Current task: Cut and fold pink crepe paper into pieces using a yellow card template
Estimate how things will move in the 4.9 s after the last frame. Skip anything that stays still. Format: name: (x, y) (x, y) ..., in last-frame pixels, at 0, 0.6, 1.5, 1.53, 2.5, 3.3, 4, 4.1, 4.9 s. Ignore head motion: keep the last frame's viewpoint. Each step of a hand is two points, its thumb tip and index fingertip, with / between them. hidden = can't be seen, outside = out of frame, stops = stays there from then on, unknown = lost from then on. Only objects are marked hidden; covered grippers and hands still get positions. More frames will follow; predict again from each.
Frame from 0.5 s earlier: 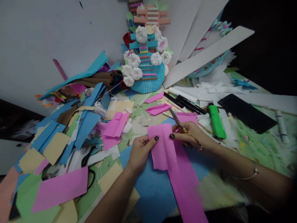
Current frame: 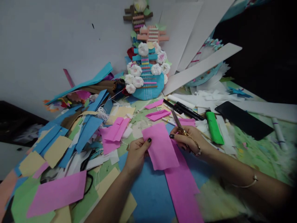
small pink crepe paper rectangle: (161, 147) (140, 145) (92, 136) (93, 136) (130, 137) (161, 157) (164, 152) (165, 151) (165, 141)
long pink crepe paper strip: (182, 184) (180, 180) (141, 170) (140, 167) hidden (135, 150) stops
gold-handled scissors: (181, 130) (178, 144) (148, 140) (147, 138) hidden (150, 142) stops
left hand: (155, 139)/(154, 144) (147, 141)/(144, 135) (83, 126)/(93, 121) (83, 126)/(93, 120) (121, 126)/(122, 120) (164, 153)/(161, 147) (156, 148)/(153, 140) (155, 147)/(152, 138) (153, 144)/(147, 135)
right hand: (171, 136)/(173, 138) (172, 147)/(178, 146) (147, 144)/(149, 137) (145, 141)/(148, 135) unknown

